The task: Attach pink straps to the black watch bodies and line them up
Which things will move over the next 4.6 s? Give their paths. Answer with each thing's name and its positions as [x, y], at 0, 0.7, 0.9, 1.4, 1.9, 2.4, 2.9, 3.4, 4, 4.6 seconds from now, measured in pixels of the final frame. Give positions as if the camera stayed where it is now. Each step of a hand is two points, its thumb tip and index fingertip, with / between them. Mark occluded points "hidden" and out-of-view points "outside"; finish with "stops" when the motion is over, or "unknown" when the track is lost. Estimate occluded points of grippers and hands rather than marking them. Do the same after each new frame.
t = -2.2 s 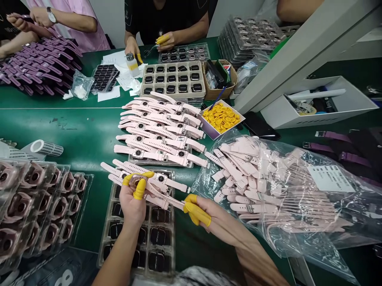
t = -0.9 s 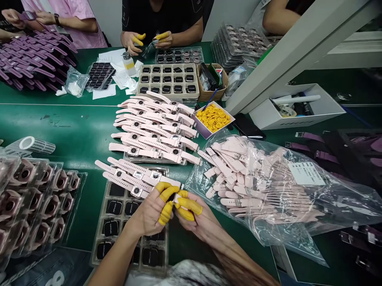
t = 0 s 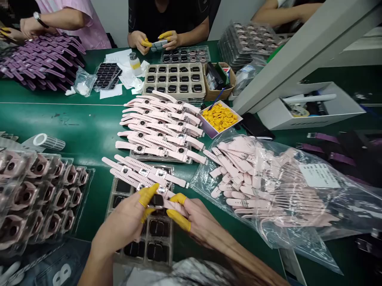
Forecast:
black watch body: [157, 200] [120, 188] [123, 185] stops
black watch body: [159, 208] [159, 208] [159, 208] [158, 209] [171, 198] [170, 196] [171, 199] [172, 199] [155, 187] [176, 200]
pink watch straps: [174, 207] [133, 193] stops
pink watch straps: hidden hidden hidden [260, 153] [175, 208] [181, 202] [178, 205] [178, 202] [172, 202] [181, 212]
left hand: [144, 209]/[156, 186] [116, 191]/[118, 187] [153, 221]/[159, 215] [154, 215]/[159, 211] [166, 206]/[176, 194] [166, 204]/[176, 189] [168, 207]/[179, 192] [171, 209]/[180, 191] [155, 189]/[153, 184] [174, 205]/[186, 190]

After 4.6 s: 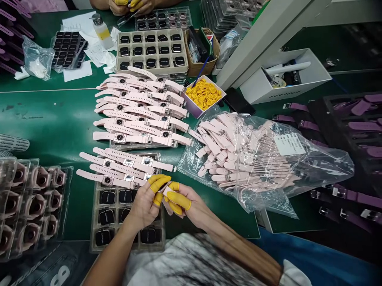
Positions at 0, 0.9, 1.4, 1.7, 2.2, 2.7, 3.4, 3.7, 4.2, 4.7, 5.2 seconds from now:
black watch body: [162, 188] [163, 192] [149, 200] stops
black watch body: hidden hidden hidden hidden [121, 197] [130, 187] [159, 175] [159, 177] [157, 179] [123, 168] [158, 178]
pink watch straps: [168, 199] [175, 192] [162, 203] [165, 203] stops
pink watch straps: hidden hidden hidden hidden [219, 146] [251, 153] [165, 179] [165, 180] [163, 182] [147, 182] [162, 185]
left hand: [161, 192]/[171, 176] [157, 201]/[166, 180] [123, 200]/[136, 195] [121, 203]/[125, 200] [118, 202]/[122, 200] [138, 190]/[139, 176] [156, 181]/[164, 165] [158, 184]/[165, 168] [156, 186]/[165, 173] [127, 170]/[126, 167] [158, 182]/[168, 168]
right hand: [167, 192]/[167, 200] [168, 199]/[168, 198] [174, 205]/[172, 208] [187, 179]/[187, 175] [220, 151]/[220, 147] [235, 154]/[234, 154] [164, 179]/[163, 184] [164, 178]/[165, 186] [161, 183]/[161, 189] [160, 185]/[162, 197] [160, 185]/[161, 191]

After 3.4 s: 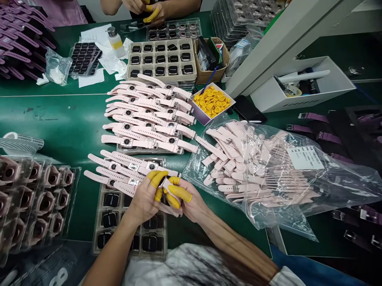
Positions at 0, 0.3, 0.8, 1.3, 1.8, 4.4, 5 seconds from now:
black watch body: [163, 181] [163, 183] [161, 186] [128, 173] [162, 185] hidden hidden
black watch body: hidden hidden hidden hidden hidden [132, 192] [162, 186]
pink watch straps: [169, 186] [170, 187] [166, 189] [152, 187] [167, 192] [102, 195] [102, 195]
pink watch straps: hidden hidden hidden hidden hidden [204, 184] [168, 192]
left hand: [160, 188]/[169, 172] [162, 190]/[170, 174] [159, 193]/[169, 180] [132, 175]/[131, 171] [162, 189]/[173, 175] [140, 197]/[142, 179] [159, 191]/[170, 175]
right hand: [168, 186]/[167, 191] [169, 185]/[169, 193] [165, 190]/[165, 196] [164, 192]/[165, 204] [164, 192]/[164, 198] [201, 182]/[197, 185] [168, 191]/[166, 197]

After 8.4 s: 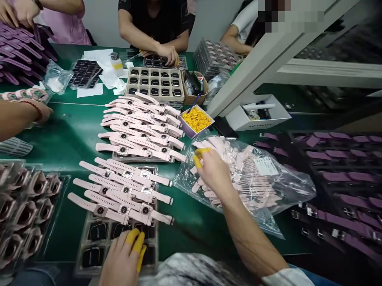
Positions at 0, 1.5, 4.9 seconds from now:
black watch body: [140, 233] [153, 187] [164, 195]
pink watch straps: [198, 157] [164, 191] hidden
right hand: [193, 158]/[192, 155] [165, 189]/[164, 196] unknown

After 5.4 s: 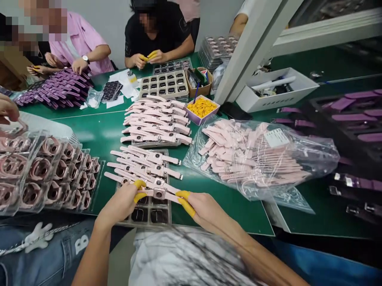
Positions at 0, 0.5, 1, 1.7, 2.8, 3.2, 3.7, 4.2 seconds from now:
black watch body: hidden hidden [137, 198] [145, 191] [167, 168] stops
pink watch straps: [171, 198] [174, 208] stops
pink watch straps: hidden hidden [213, 139] [217, 140] [172, 171] stops
left hand: [138, 192]/[145, 192] [137, 201]/[140, 197] [137, 204]/[142, 195] [141, 200]/[143, 188] [166, 172]/[173, 160] stops
right hand: [182, 200]/[182, 206] [197, 183]/[196, 177] [207, 143]/[211, 136] [222, 139]/[223, 138] [171, 169]/[171, 174] [172, 170]/[172, 176] [171, 170]/[171, 175] [171, 167]/[173, 174]

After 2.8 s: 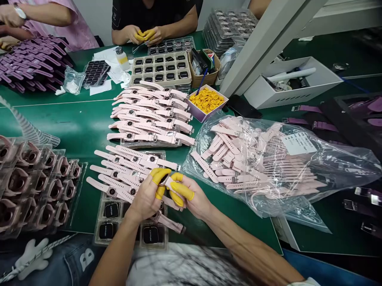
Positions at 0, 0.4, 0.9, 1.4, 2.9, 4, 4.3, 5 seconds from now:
pink watch straps: [170, 184] [170, 187] [170, 185] [169, 182] [170, 191] [171, 187] [173, 189] [177, 191]
left hand: [163, 184]/[173, 170] [165, 186]/[174, 172] [163, 186]/[172, 172] [163, 186]/[171, 169] [164, 187]/[173, 174] [163, 186]/[174, 172] [167, 190]/[175, 174] [164, 198]/[173, 177]
right hand: [170, 183]/[170, 187] [171, 185]/[170, 190] [170, 184]/[169, 189] [170, 179]/[172, 186] [170, 184]/[170, 189] [170, 183]/[172, 189] [170, 182]/[174, 190] [172, 190]/[171, 194]

